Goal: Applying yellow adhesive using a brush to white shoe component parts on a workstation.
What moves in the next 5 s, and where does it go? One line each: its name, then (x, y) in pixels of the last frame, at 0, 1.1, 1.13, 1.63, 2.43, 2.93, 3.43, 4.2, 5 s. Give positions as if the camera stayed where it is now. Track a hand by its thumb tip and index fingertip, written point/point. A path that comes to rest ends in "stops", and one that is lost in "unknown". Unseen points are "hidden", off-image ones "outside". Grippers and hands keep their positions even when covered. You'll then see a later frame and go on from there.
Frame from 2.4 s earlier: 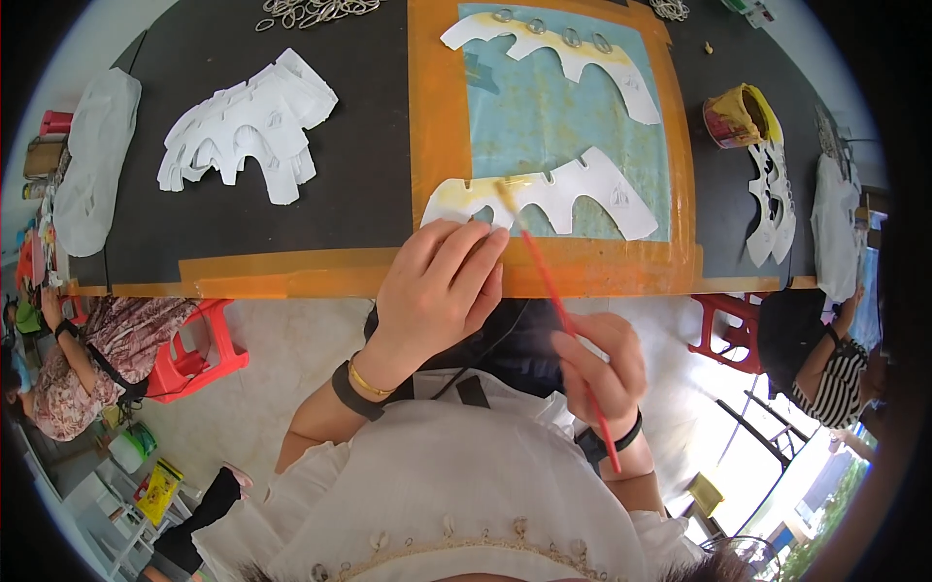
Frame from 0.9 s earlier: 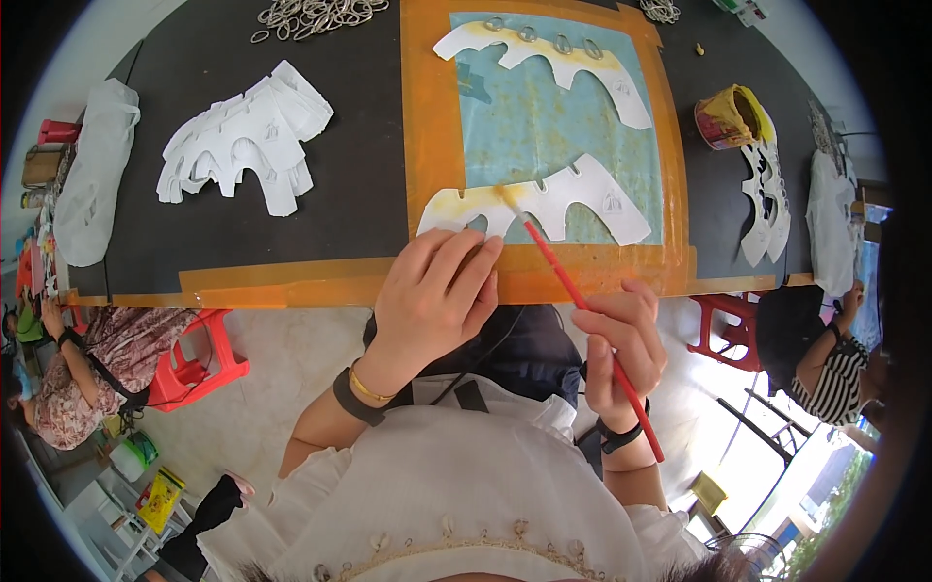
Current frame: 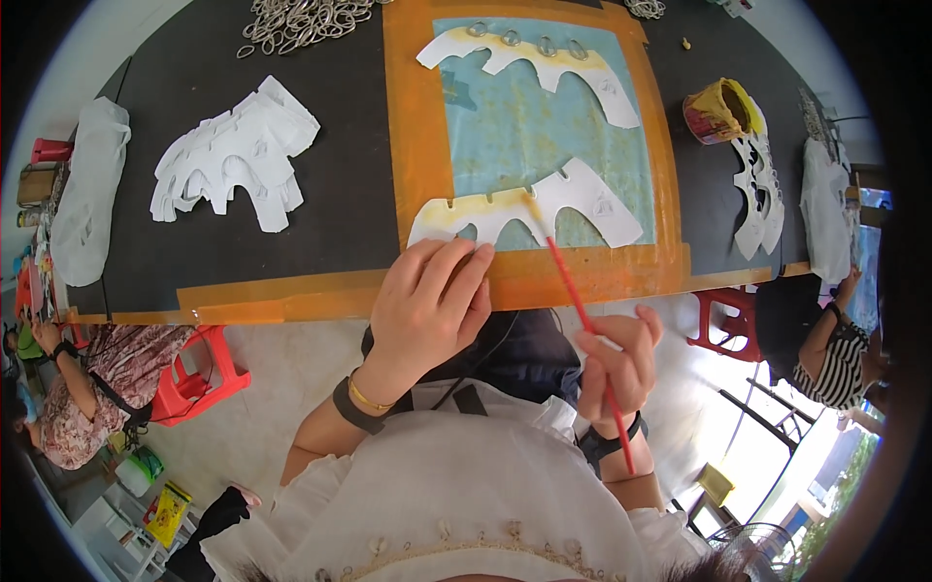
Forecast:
red-handled glue brush: (581, 316) (582, 314) (594, 313) (667, 297) (808, 223) (782, 154) (777, 210) (813, 211) (623, 300)
left hand: (471, 278)/(483, 249) (467, 281)/(488, 251) (467, 281)/(488, 251) (471, 277)/(484, 248) (436, 223)/(449, 212) (505, 277)/(526, 269) (502, 275)/(522, 269) (496, 276)/(516, 268) (523, 281)/(535, 253)
right hand: (584, 350)/(583, 333) (584, 346)/(581, 332) (591, 345)/(590, 330) (668, 332)/(659, 321) (812, 205)/(799, 208) (774, 132)/(766, 140) (799, 220)/(779, 209) (802, 236)/(817, 225) (629, 335)/(629, 318)

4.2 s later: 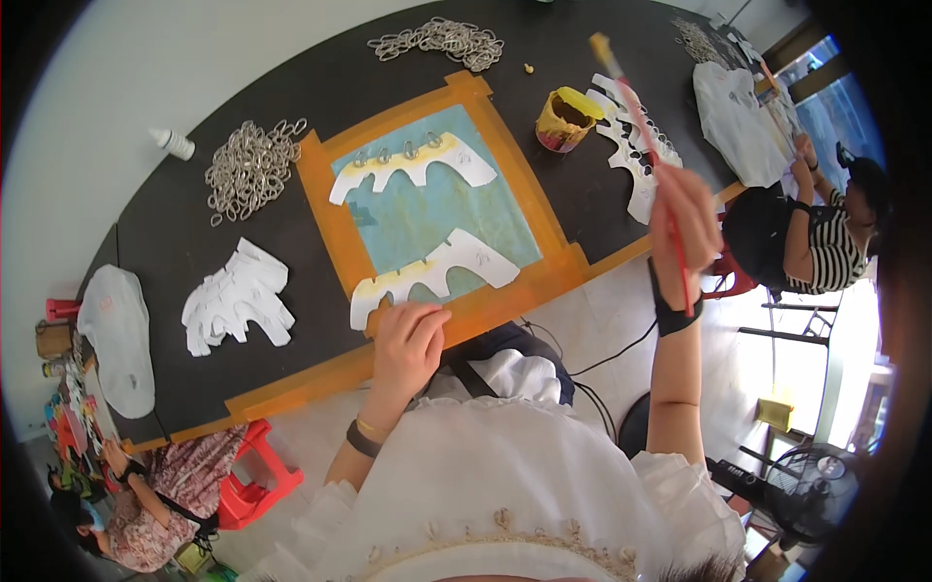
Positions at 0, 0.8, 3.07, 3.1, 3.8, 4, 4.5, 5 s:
red-handled glue brush: (655, 160) (530, 308) (520, 314) (517, 313) (523, 304) (524, 304) (528, 302) (506, 328)
left hand: (436, 325)/(444, 315) (455, 321)/(453, 300) unknown
right hand: (659, 185)/(660, 171) (548, 331)/(533, 320) (536, 321)/(529, 318) (531, 324)/(523, 323) (536, 309)/(533, 310) (533, 310)/(528, 308) (537, 315)/(533, 313) (519, 340)/(512, 338)

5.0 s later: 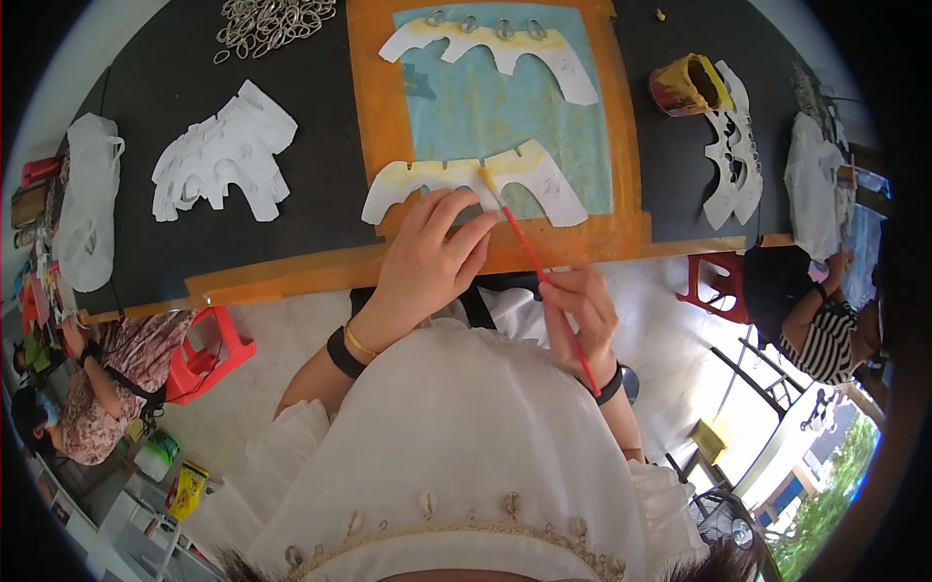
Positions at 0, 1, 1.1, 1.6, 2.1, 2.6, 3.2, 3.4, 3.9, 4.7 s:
red-handled glue brush: (543, 276) (527, 270) (533, 267) (533, 269) (578, 248) (787, 272) (749, 129) (787, 191) (733, 185) (556, 239)
left hand: (477, 236)/(493, 219) (439, 233)/(445, 210) (440, 235)/(445, 213) (439, 236)/(448, 208) (439, 232)/(447, 206) (431, 235)/(435, 207) (425, 240)/(430, 214) (424, 234)/(431, 208) (426, 239)/(430, 214) (441, 234)/(445, 210)
right hand: (551, 295)/(549, 293) (538, 285)/(532, 282) (548, 281)/(544, 277) (543, 279)/(534, 277) (596, 273)/(586, 266) (808, 289)/(794, 271) (725, 106)/(726, 106) (781, 165)/(772, 161) (760, 211)/(741, 189) (569, 249)/(558, 241)

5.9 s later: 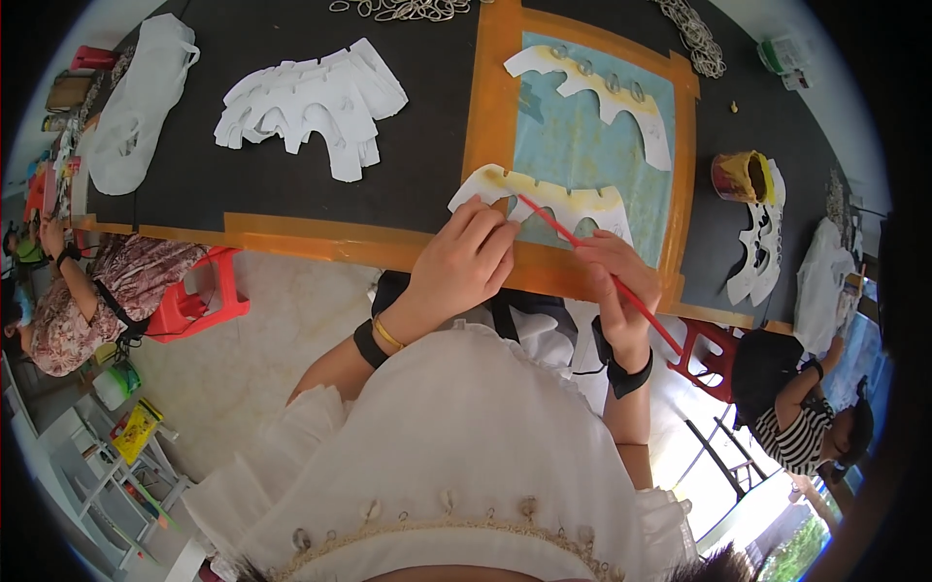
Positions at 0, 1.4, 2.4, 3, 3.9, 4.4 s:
red-handled glue brush: (591, 255) (589, 283) (660, 209) (654, 208) (770, 148) (758, 131)
white notched shoe piece: (555, 198) (555, 198) (559, 195) (588, 182) (598, 140) (598, 140)
left hand: (505, 248)/(514, 228) (502, 241)/(512, 226) (475, 202)/(453, 192) (513, 163)/(500, 156) (553, 228)/(548, 208) (687, 62)/(680, 55)
right hand: (592, 267)/(582, 253) (597, 299)/(593, 288) (605, 234)/(629, 225) (610, 228)/(630, 226) (736, 146)/(748, 135) (711, 139)/(715, 122)

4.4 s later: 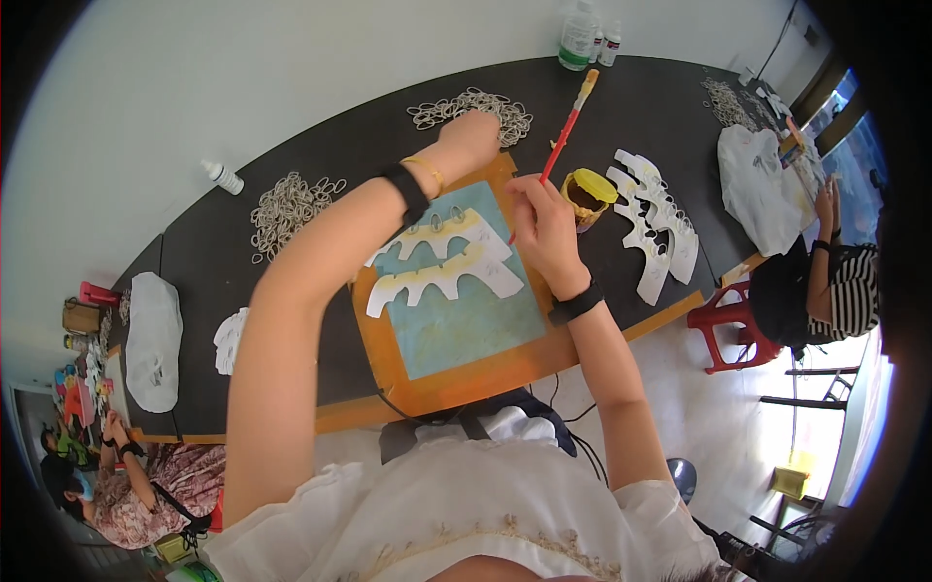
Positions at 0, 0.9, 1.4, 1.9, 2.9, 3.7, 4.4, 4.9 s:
red-handled glue brush: (553, 157) (523, 186) stops
oval metal ring: hidden (457, 217) (463, 249) stops
oval metal ring: hidden hidden hidden hidden hidden (469, 154) (437, 262) (439, 264)
left hand: (495, 146)/(488, 145) (452, 210)/(449, 204) (463, 241)/(467, 239) (459, 254)/(465, 245) (466, 131)/(463, 124) (471, 144)/(463, 139) (440, 253)/(445, 248) (440, 265)/(443, 254)
right hand: (524, 203)/(513, 189) (499, 230)/(486, 230) stops

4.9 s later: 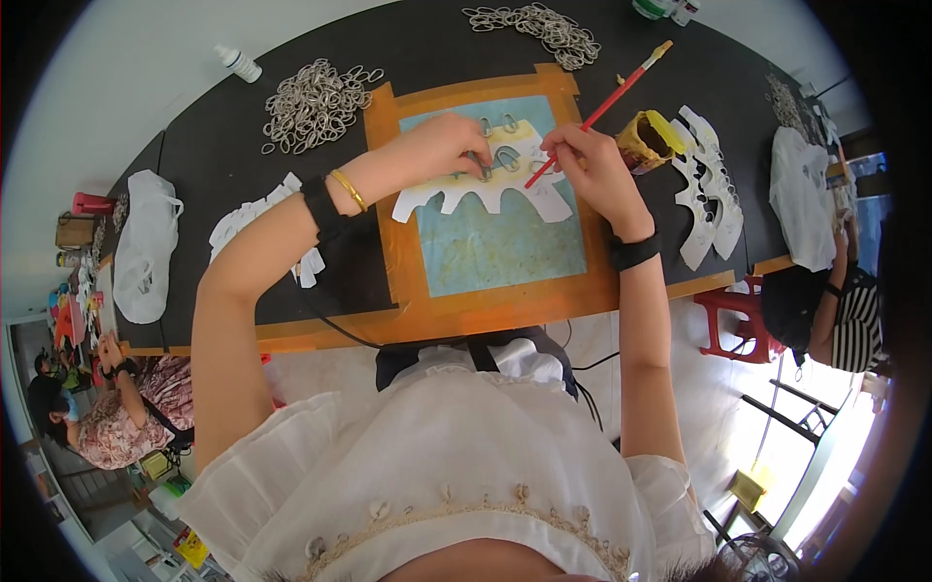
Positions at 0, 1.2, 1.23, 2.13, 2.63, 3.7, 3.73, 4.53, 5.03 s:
red-handled glue brush: (596, 115) (595, 115) (597, 116) (615, 146) (564, 188) (564, 197) stops
oval metal ring: hidden hidden hidden (381, 70) (456, 172) stops
left hand: (479, 174)/(484, 163) (542, 130)/(537, 123) (545, 116)/(540, 111) (382, 71)/(373, 68) (458, 168)/(461, 167) (461, 160)/(464, 144) (463, 151)/(466, 134) (403, 80)/(398, 80) (437, 174)/(439, 164)
right hand: (561, 148)/(549, 146) (554, 153)/(544, 152) (554, 153)/(545, 153) (546, 175)/(531, 168) (503, 201)/(484, 196) (502, 208)/(483, 200) stops

